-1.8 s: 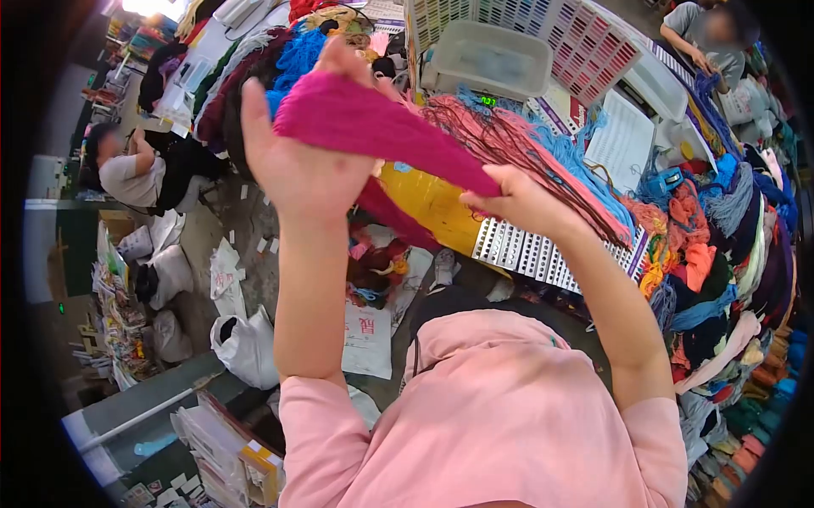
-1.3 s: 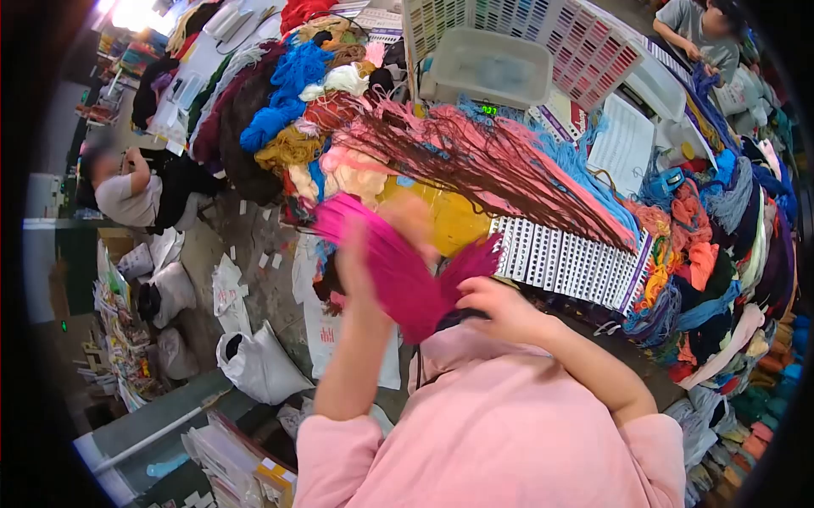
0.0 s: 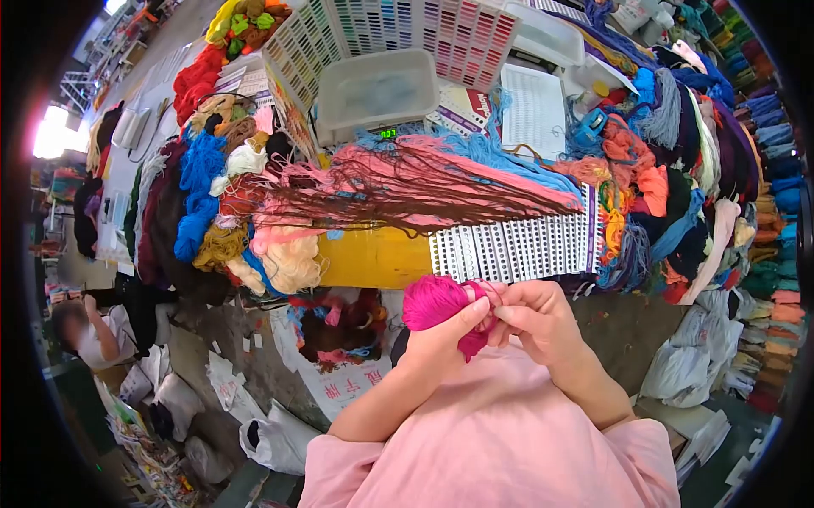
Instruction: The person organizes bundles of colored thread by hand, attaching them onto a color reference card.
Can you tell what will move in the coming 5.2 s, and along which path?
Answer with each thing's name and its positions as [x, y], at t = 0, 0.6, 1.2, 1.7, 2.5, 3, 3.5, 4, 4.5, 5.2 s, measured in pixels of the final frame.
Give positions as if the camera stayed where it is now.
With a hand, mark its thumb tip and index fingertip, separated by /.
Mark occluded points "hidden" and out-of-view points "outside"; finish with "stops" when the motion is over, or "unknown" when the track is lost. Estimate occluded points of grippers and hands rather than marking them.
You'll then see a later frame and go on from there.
magenta thread skein: [439, 305] [455, 302] [466, 301] [468, 303] [480, 311] [516, 306] [553, 288] [432, 288] [328, 282] [385, 248]
magenta thread strand: hidden hidden hidden hidden hidden hidden hidden [586, 228] [589, 194] [512, 225]
left hand: [477, 301]/[494, 289] [487, 293]/[506, 285] [490, 290]/[516, 288] [504, 295]/[521, 299] [485, 280]/[527, 278] unknown
right hand: [504, 311]/[495, 314] [526, 306]/[516, 309] [525, 310]/[509, 309] [529, 304]/[514, 308] [536, 303]/[525, 303] [552, 292]/[541, 286] [589, 272]/[585, 274] [654, 192]/[652, 188] [561, 209]/[557, 208] [438, 244]/[440, 235]

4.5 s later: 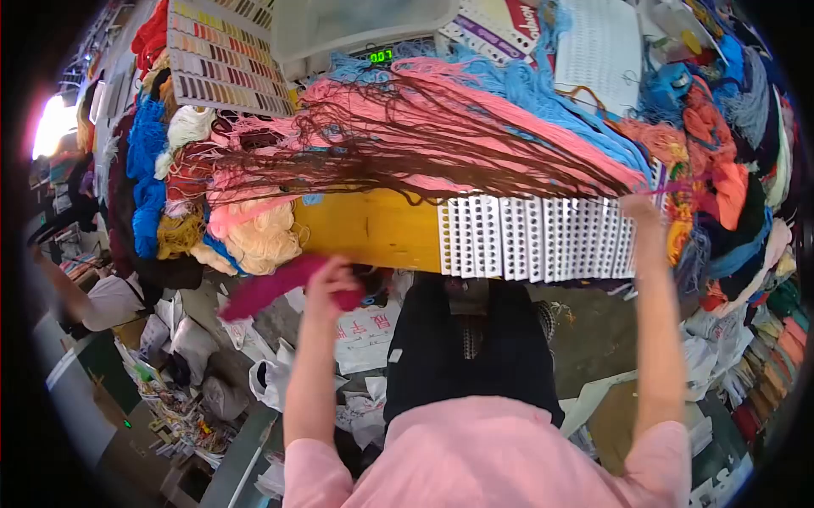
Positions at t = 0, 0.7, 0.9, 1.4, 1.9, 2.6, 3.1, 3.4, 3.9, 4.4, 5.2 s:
magenta thread skein: [295, 282] [374, 224] [402, 225] [403, 222] [390, 223] [353, 233] [362, 242] [358, 248] [357, 246] [356, 249] [451, 325]
magenta thread strand: [668, 190] [541, 191] [542, 190] [542, 193] [524, 197] [324, 202] stops
left hand: [336, 260]/[341, 262] [419, 214]/[420, 220] [440, 222]/[439, 227] [437, 213]/[442, 220] [417, 220]/[415, 225] [364, 214]/[367, 218] [368, 220]/[370, 228] [370, 225]/[362, 226] [372, 223]/[360, 221] [384, 222]/[363, 218] [459, 312]/[483, 293]
right hand: [631, 210]/[627, 205] [448, 221]/[452, 211] [459, 221]/[461, 207] [448, 232]/[450, 210] [442, 226]/[448, 202] [491, 312]/[488, 303] [494, 303]/[495, 294] [483, 286]/[485, 277] [508, 278]/[507, 265] [670, 216]/[669, 209] [512, 320]/[510, 319]

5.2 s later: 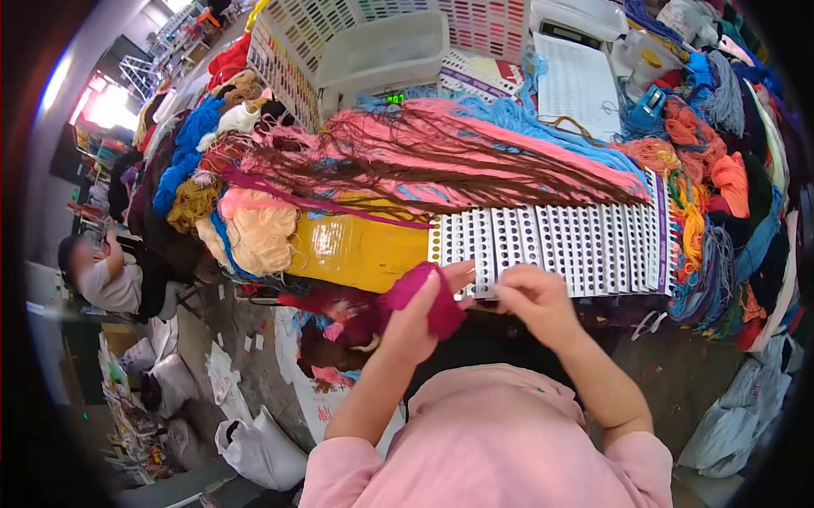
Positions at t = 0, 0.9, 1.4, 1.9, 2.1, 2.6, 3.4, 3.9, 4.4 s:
magenta thread skein: [420, 298] [436, 264] [439, 268] [441, 269] [442, 267] [445, 273] [325, 295] [390, 240] [391, 231]
magenta thread strand: hidden hidden hidden hidden hidden hidden [676, 211] [567, 213] [552, 227]
left hand: [428, 269]/[463, 265] [475, 261]/[491, 258] [477, 261]/[491, 255] [472, 258]/[493, 257] [474, 259]/[493, 258] [454, 253]/[491, 256] [284, 269]/[295, 259] [442, 230]/[439, 237] [416, 220]/[421, 218]
right hand: [498, 292]/[496, 293] [500, 269]/[488, 273] [498, 273]/[494, 277] [505, 273]/[492, 278] [505, 271]/[493, 277] [499, 267]/[490, 272] [720, 184]/[716, 183] [455, 236]/[459, 222] [448, 236]/[455, 219]

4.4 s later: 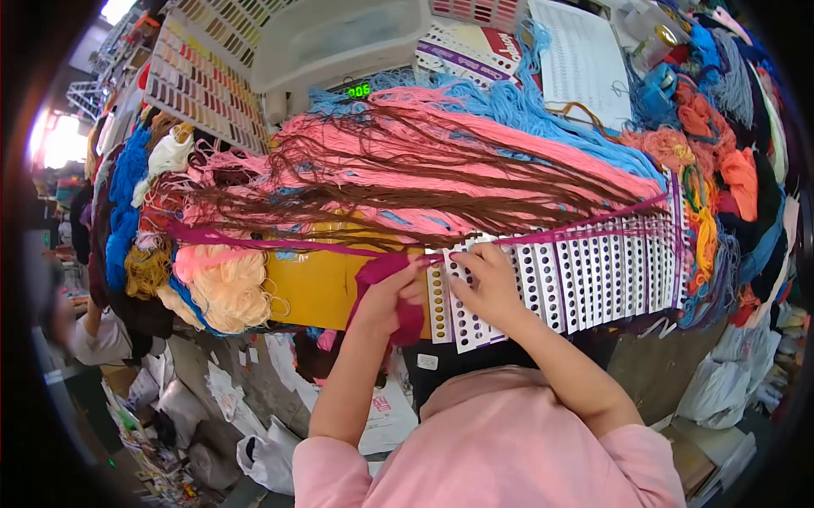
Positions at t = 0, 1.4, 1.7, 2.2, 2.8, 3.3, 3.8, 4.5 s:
magenta thread skein: [385, 286] [429, 345] [402, 344] [255, 401] [337, 411] [445, 381] [513, 380] [510, 367]
magenta thread strand: [560, 232] [324, 273] [324, 273] [324, 273] [277, 197] [299, 197] stops
left hand: [413, 266]/[419, 264] [445, 327]/[473, 310] [415, 324]/[424, 319] [208, 443]/[210, 428] [317, 425]/[318, 429] [472, 374]/[509, 349] [555, 364]/[574, 347] [555, 359]/[570, 338]
right hand: [456, 282]/[461, 260] [490, 341]/[481, 343] [490, 344]/[477, 336] [389, 308]/[375, 293] [398, 299]/[390, 288] [503, 376]/[495, 380] [590, 374]/[580, 378] [568, 360]/[556, 358]

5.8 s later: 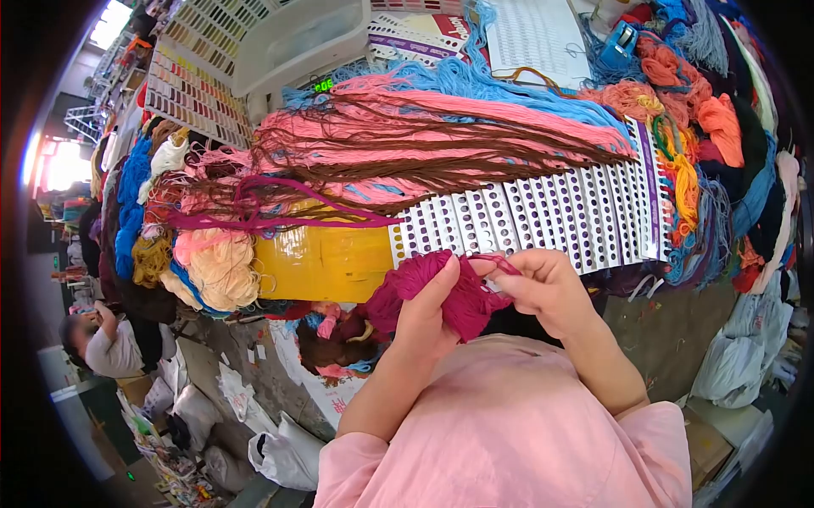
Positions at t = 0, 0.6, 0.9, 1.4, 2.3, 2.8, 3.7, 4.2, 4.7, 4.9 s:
magenta thread skein: [435, 292] [426, 285] [398, 300] [326, 282] [350, 250] [292, 258] [368, 289] [374, 291] [382, 295] [380, 295]
magenta thread strand: hidden hidden [479, 286] [570, 153] [507, 181] [354, 223] [303, 223] stops
left hand: [449, 261]/[484, 263] [475, 278]/[484, 258] [375, 274]/[370, 291] [341, 250]/[346, 252] [369, 227]/[378, 221] [281, 231]/[278, 244] [389, 271]/[412, 265] [394, 268]/[422, 259] [374, 266]/[421, 251] [372, 266]/[422, 251]
right hand: [502, 283]/[499, 287] [499, 287]/[498, 285] [551, 277]/[558, 264] [504, 188]/[500, 187] [424, 229]/[422, 216] [413, 236]/[419, 209] [432, 270]/[424, 276] [416, 285]/[413, 284] [416, 276]/[407, 277] [414, 278]/[406, 276]

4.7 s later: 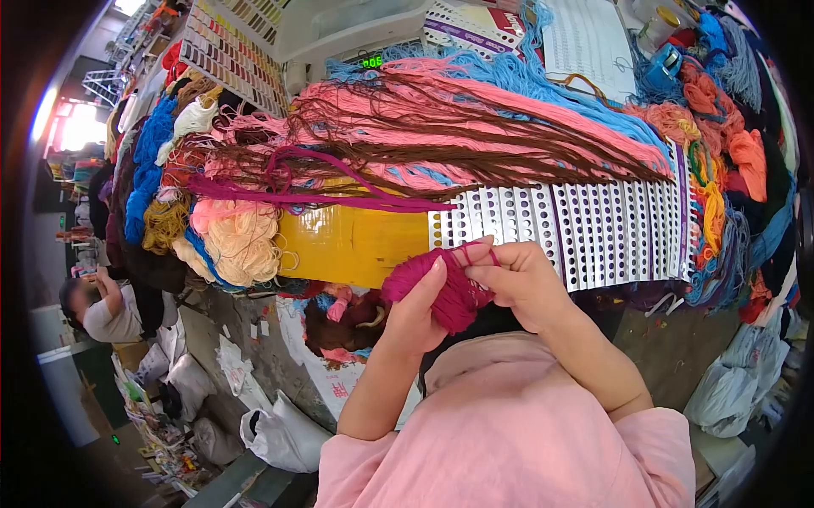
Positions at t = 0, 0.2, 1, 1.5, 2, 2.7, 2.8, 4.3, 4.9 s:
magenta thread skein: [438, 287] [435, 286] [436, 285] [426, 279] [376, 299] [362, 266] [397, 237] [412, 233] [345, 280]
magenta thread strand: hidden hidden hidden [479, 268] [592, 253] [632, 136] [584, 143] [574, 154] [359, 199]
left hand: [436, 256]/[481, 244] [434, 255]/[481, 245] [427, 253]/[480, 247] [455, 262]/[474, 262] [280, 277]/[283, 276] [393, 231]/[395, 237] [449, 211]/[452, 213] [450, 209]/[452, 218] [342, 250]/[367, 246]
right hand: [476, 270]/[466, 270] [475, 273]/[465, 269] [481, 282]/[475, 279] [494, 289]/[490, 287] [754, 181]/[749, 169] [607, 170]/[605, 167] [505, 197]/[509, 191] [478, 217]/[481, 197] [474, 232]/[480, 213]

